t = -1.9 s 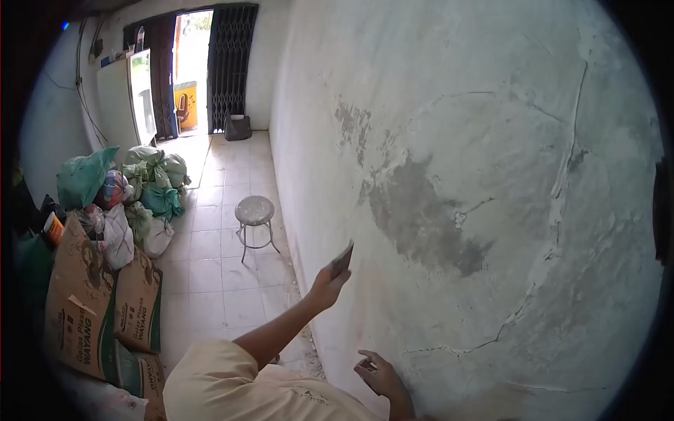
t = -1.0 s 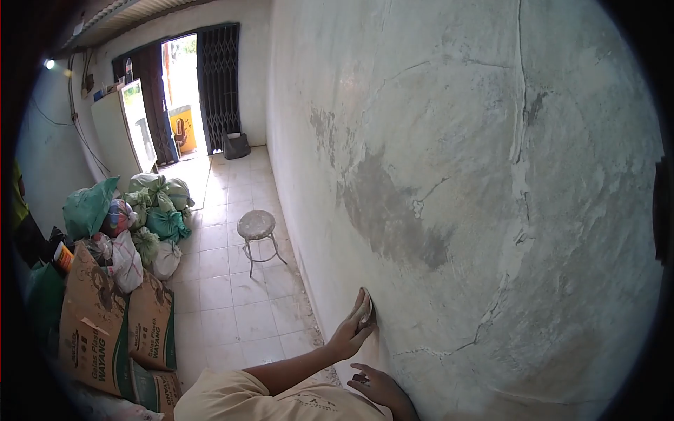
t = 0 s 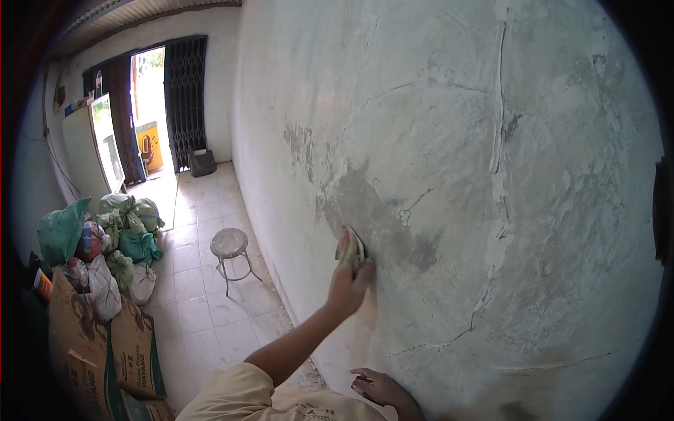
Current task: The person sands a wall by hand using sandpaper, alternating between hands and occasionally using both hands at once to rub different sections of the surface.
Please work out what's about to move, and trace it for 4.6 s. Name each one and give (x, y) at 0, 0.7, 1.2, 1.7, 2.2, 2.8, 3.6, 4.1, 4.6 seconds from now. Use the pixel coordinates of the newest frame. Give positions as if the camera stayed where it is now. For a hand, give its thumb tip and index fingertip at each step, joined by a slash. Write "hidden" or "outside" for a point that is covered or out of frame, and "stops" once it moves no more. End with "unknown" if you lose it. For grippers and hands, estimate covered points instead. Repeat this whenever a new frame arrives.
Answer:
folded brown sandpaper with blue backing: (352, 247) (335, 181) (299, 166) (335, 157) (324, 200) (280, 148) (279, 170) (283, 186) (280, 179)
dark red sandpaper with white dust patches: (362, 384) (335, 345) (347, 328) (359, 333) (358, 329) (299, 290) hidden hidden hidden
left hand: (369, 264)/(352, 233) (344, 203)/(344, 166) (305, 180)/(303, 155) (339, 186)/(349, 153) (329, 224)/(333, 195) (288, 158)/(283, 141) (287, 176)/(280, 164) (291, 193)/(285, 181) (285, 189)/(280, 172)
right hand: (356, 383)/(353, 371) (328, 339)/(330, 337) (358, 314)/(365, 324) (382, 316)/(381, 333) (382, 310)/(382, 330) (300, 275)/(310, 282) unknown

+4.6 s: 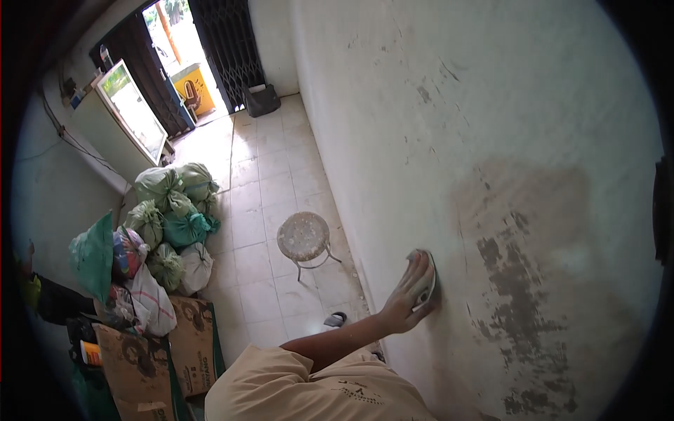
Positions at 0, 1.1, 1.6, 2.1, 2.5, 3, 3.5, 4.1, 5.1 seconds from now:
folded brown sandpaper with blue backing: (424, 278) (375, 78) (383, 128) (377, 208) (399, 325) (450, 409) outside stops
dark red sandpaper with white dust patches: hidden hidden hidden hidden (359, 418) outside outside stops
left hand: (433, 300)/(428, 264) (400, 104)/(385, 69) (398, 155)/(391, 118) (386, 233)/(387, 212) (387, 335)/(387, 337) (427, 410)/(438, 414) outside stops

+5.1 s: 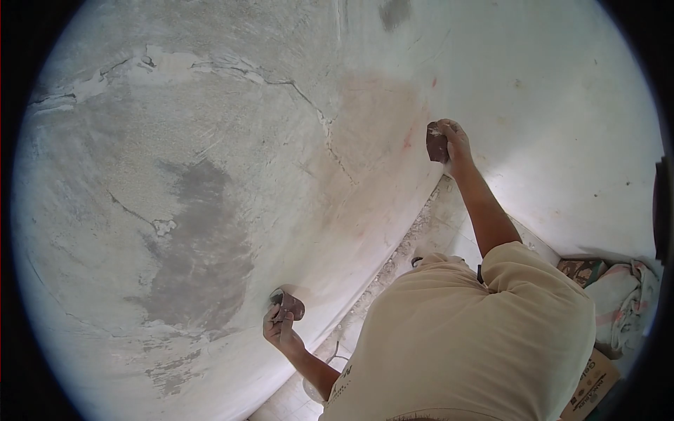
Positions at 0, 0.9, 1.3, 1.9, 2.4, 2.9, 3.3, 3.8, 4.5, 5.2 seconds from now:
folded brown sandpaper with blue backing: (289, 305) (290, 305) (285, 332) (322, 373) (326, 377) (381, 280) (406, 232) (415, 268) (407, 270) (354, 247)
dark red sandpaper with white dust patches: (437, 142) (446, 137) (450, 91) (393, 204) (396, 203) (471, 92) (481, 46) (463, 56) (465, 42) (440, 41)
left hand: (289, 314)/(277, 306) (290, 313)/(276, 301) (287, 339)/(274, 332) (325, 380)/(312, 374) (329, 383)/(315, 378) (381, 287)/(368, 278) (405, 237)/(393, 230) (406, 265)/(400, 276) (392, 272)/(387, 272) (363, 241)/(342, 252)
right hand: (441, 121)/(440, 121) (452, 129)/(449, 121) (449, 90)/(447, 76) (392, 206)/(384, 192) (414, 190)/(399, 179) (489, 78)/(471, 74) (500, 36)/(481, 32) (460, 32)/(454, 33) (459, 21)/(464, 24) (430, 17)/(433, 22)

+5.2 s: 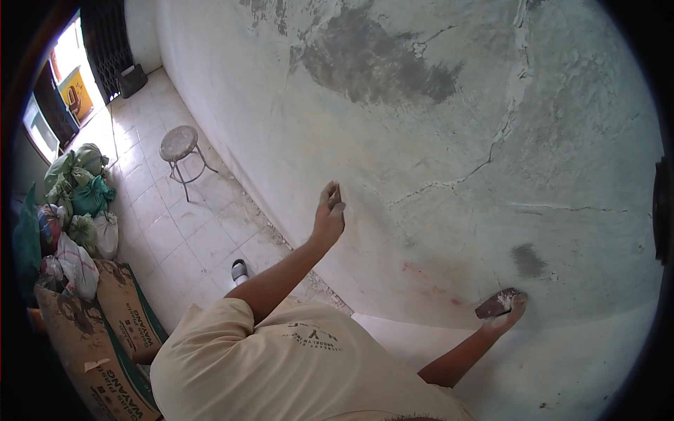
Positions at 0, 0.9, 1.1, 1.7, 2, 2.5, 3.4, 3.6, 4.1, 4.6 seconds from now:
folded brown sandpaper with blue backing: (337, 196) (344, 184) (345, 170) (317, 144) (351, 167) (318, 149) (357, 259) (341, 262) (281, 218) (255, 206)
dark red sandpaper with white dust patches: (497, 304) (493, 304) (494, 303) (492, 303) (492, 302) (491, 302) (461, 289) (383, 257) (306, 200) (286, 188)
left hand: (341, 204)/(334, 185) (355, 192)/(338, 167) (353, 179)/(337, 153) (332, 159)/(319, 130) (358, 183)/(351, 150) (329, 157)/(311, 128) (346, 267)/(373, 264) (328, 270)/(354, 273) (264, 224)/(293, 230) (245, 211)/(268, 217)
right hand: (518, 298)/(513, 301) (513, 295)/(511, 300) (513, 295)/(511, 300) (512, 294)/(508, 301) (511, 294)/(507, 302) (514, 292)/(508, 299) (481, 273)/(476, 282) (390, 242)/(393, 252) (297, 187)/(308, 192) (272, 192)/(285, 187)

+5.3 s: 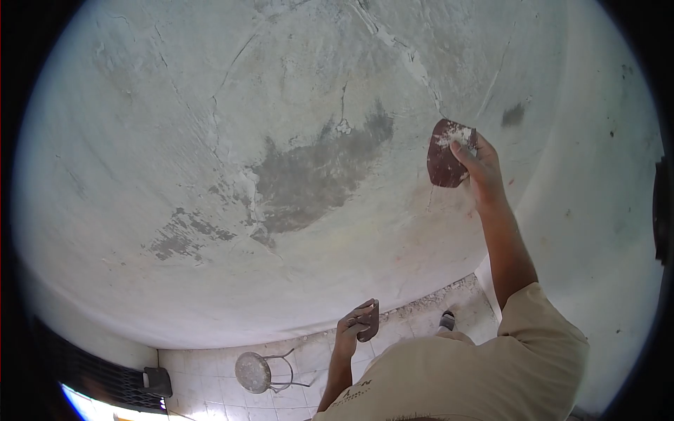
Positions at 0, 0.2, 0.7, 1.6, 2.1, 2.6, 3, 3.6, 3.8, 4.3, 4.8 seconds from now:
folded brown sandpaper with blue backing: (368, 321) (362, 324) (351, 326) (340, 324) (348, 335) (377, 318) (416, 283) (427, 204) stops
dark red sandpaper with white dust patches: (450, 153) (454, 139) (490, 74) (347, 159) (356, 296) (394, 292) (443, 262) (517, 204) (521, 198) (521, 185) (519, 186)
left hand: (364, 329)/(372, 309) (359, 332)/(366, 313) (348, 333)/(353, 314) (337, 332)/(341, 314) (345, 343)/(354, 324) (374, 322)/(386, 306) (413, 286)/(426, 273) (420, 213)/(425, 191) (411, 215)/(416, 191) stops
right hand: (455, 142)/(447, 134) (460, 129)/(452, 119) (485, 68)/(480, 50) (345, 151)/(334, 142) (350, 302)/(347, 293) (395, 300)/(394, 295) (452, 269)/(445, 269) (522, 206)/(516, 197) (526, 197)/(521, 188) (528, 181)/(521, 179) (521, 183)/(518, 180)

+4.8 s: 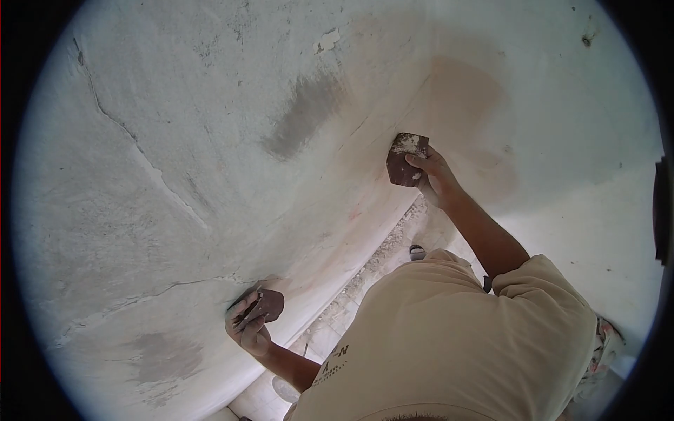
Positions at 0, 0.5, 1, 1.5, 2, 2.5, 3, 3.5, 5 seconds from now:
dark red sandpaper with white dust patches: (408, 159) (412, 160) (417, 160) (417, 160) (417, 158) (415, 150) (417, 74) (404, 75) (365, 79)
right hand: (410, 155)/(404, 145) (415, 156)/(409, 146) (420, 156)/(413, 146) (419, 155)/(413, 145) (420, 152)/(412, 145) (415, 154)/(414, 136) (422, 76)/(413, 45) (409, 82)/(399, 46) (375, 89)/(347, 62)

